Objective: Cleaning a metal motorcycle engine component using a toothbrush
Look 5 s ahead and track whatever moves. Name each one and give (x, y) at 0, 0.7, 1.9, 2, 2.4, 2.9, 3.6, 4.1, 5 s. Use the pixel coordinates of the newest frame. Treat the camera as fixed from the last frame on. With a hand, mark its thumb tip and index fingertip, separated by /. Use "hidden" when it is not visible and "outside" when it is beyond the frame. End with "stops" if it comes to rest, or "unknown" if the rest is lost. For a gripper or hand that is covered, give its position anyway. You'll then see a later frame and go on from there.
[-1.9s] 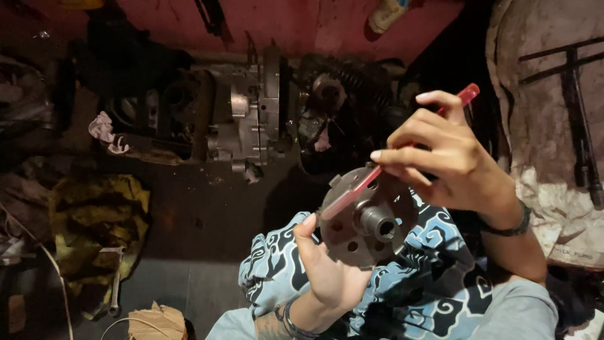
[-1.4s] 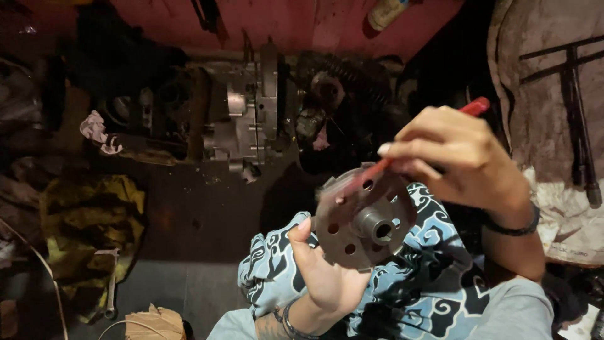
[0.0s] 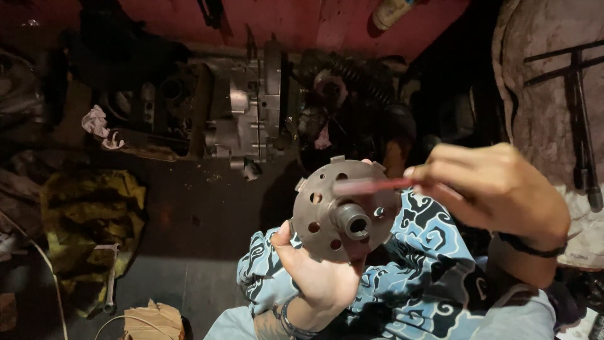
round metal clutch plate with holes: (343, 211) (343, 209) (350, 214) (354, 215) (347, 187) (341, 178) (341, 178) (340, 185) (343, 183)
red toothbrush: (415, 181) (415, 179) (415, 167) (415, 156) (437, 173) (404, 206) (418, 204) (408, 211) (422, 209)
left hand: (287, 222)/(328, 194) (288, 221)/(326, 191) (291, 212)/(340, 184) (294, 215)/(349, 184) (292, 199)/(336, 169) (287, 197)/(328, 160) (282, 200)/(333, 157) (288, 205)/(334, 167) (286, 202)/(335, 167)
right hand: (426, 188)/(412, 177) (424, 188)/(410, 175) (423, 174)/(414, 160) (422, 164)/(417, 150) (447, 186)/(437, 169) (420, 212)/(403, 205) (437, 213)/(422, 202) (420, 217)/(419, 209) (435, 222)/(435, 209)

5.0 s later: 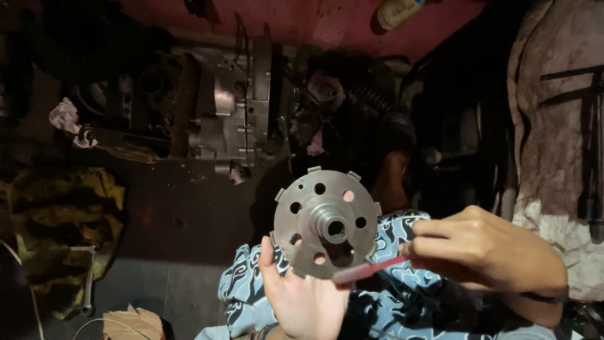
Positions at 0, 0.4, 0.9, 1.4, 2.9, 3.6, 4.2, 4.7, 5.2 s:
round metal clutch plate with holes: (327, 224) (323, 222) (319, 220) (323, 221) (321, 224) (323, 224) (339, 231) (364, 261) (376, 278)
red toothbrush: (411, 256) (423, 239) (421, 233) (422, 236) (422, 222) (419, 203) (451, 238) (439, 226) (449, 218)
left hand: (264, 239)/(319, 207) (264, 240)/(311, 195) (262, 238)/(311, 190) (267, 237)/(317, 192) (263, 239)/(313, 190) (262, 241)/(312, 201) (270, 236)/(339, 218) (301, 240)/(377, 201) (331, 256)/(400, 217)
right hand: (423, 271)/(424, 258) (431, 245)/(420, 238) (427, 241)/(421, 233) (426, 245)/(419, 234) (434, 237)/(420, 223) (426, 214)/(419, 188) (451, 258)/(464, 229) (451, 250)/(422, 220) (458, 227)/(435, 216)

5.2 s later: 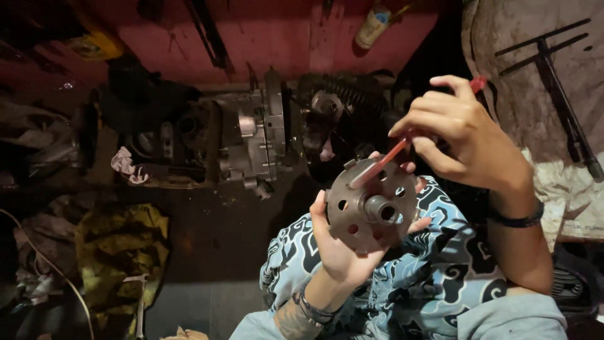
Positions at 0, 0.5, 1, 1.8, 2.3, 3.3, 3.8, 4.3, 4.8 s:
round metal clutch plate with holes: (370, 204) (372, 207) (372, 208) (388, 212) (388, 213) (359, 187) (349, 186) stops
red toothbrush: (412, 137) (395, 134) (411, 128) (403, 151) (411, 146) (369, 124) (371, 122) (369, 119) (368, 114)
left hand: (327, 189)/(379, 155) (323, 195)/(369, 169) (322, 196)/(363, 174) (366, 218)/(399, 176) (352, 222)/(378, 208) (309, 189)/(349, 165) (300, 189)/(337, 162) (296, 192)/(331, 164) (296, 194)/(332, 165)
right hand: (421, 142)/(401, 138) (388, 133)/(381, 129) (402, 130)/(398, 128) (395, 161)/(386, 149) (467, 83)/(490, 44) (387, 79)/(376, 103) (383, 89)/(381, 99) (398, 79)/(386, 98) (401, 75)/(388, 92)

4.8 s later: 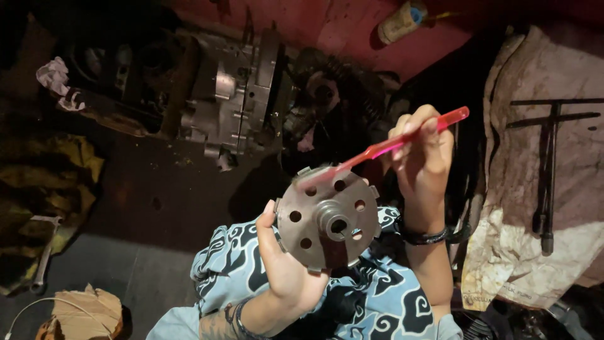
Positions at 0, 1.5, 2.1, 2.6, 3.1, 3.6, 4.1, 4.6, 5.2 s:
red toothbrush: (380, 149) (402, 151) (388, 172) (401, 158) (400, 154) (390, 173) (390, 173) (394, 150) (392, 169)
right hand: (434, 123)/(410, 132) (462, 120)/(433, 136) (438, 143)/(411, 155) (461, 126)/(431, 142) (462, 125)/(433, 138) (443, 145)/(414, 158) (442, 144)/(414, 157) (451, 124)/(422, 136) (441, 131)/(419, 151)

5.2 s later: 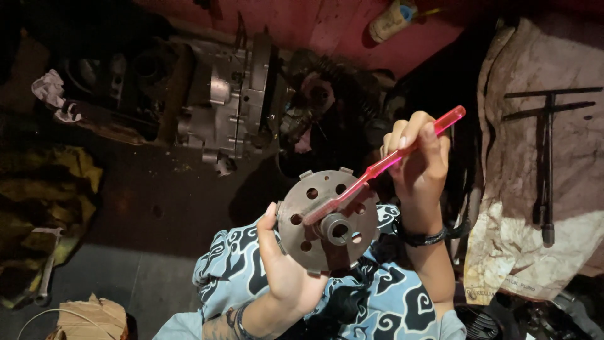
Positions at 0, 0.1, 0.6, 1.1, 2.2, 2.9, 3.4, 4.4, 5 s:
round metal clutch plate with holes: (327, 221) (328, 221) (328, 222) (315, 217) (313, 217) (315, 217) (315, 217) (323, 218) (331, 227)
red toothbrush: (381, 166) (386, 160) (379, 158) (398, 156) (399, 173) (394, 179) (397, 166) (408, 197) (434, 320)
left hand: (270, 211)/(323, 187) (270, 211)/(323, 188) (272, 212)/(323, 188) (257, 214)/(299, 186) (256, 214)/(297, 186) (256, 214)/(299, 185) (257, 214)/(302, 185) (272, 213)/(319, 184) (279, 226)/(324, 187)
right hand: (429, 126)/(407, 146) (436, 119)/(414, 140) (428, 119)/(406, 137) (450, 119)/(428, 137) (443, 126)/(421, 152) (436, 135)/(410, 161) (440, 120)/(416, 145) (452, 178)/(434, 179) outside

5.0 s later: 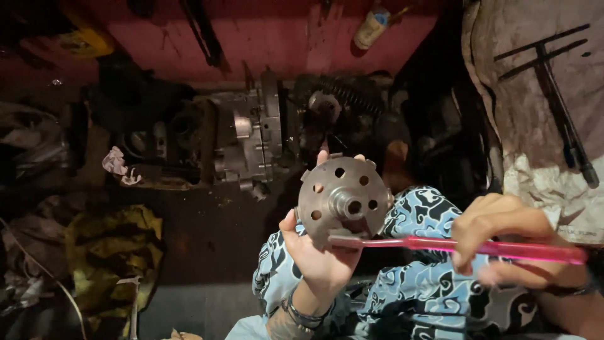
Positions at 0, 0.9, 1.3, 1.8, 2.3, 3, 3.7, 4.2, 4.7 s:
round metal clutch plate with holes: (343, 200) (335, 201) (336, 203) (334, 203) (337, 203) (336, 203) (337, 204) (340, 204) (363, 213)
red toothbrush: (444, 246) (410, 220) (415, 220) (426, 215) (424, 198) (432, 202) (431, 205) (434, 198) (423, 197)
left hand: (297, 209)/(329, 168) (291, 203)/(314, 157) (293, 204)/(319, 157) (290, 205)/(316, 156) (294, 203)/(320, 157) (293, 201)/(322, 154) (293, 202)/(322, 157) (298, 201)/(329, 155) (321, 199)/(363, 162)
right hand: (479, 281)/(467, 269) (430, 232)/(410, 213) (429, 231)/(414, 217) (446, 231)/(424, 213) (448, 215)/(433, 195) (456, 220)/(437, 200) (452, 221)/(436, 202) (456, 215)/(441, 195) (438, 211)/(420, 191)

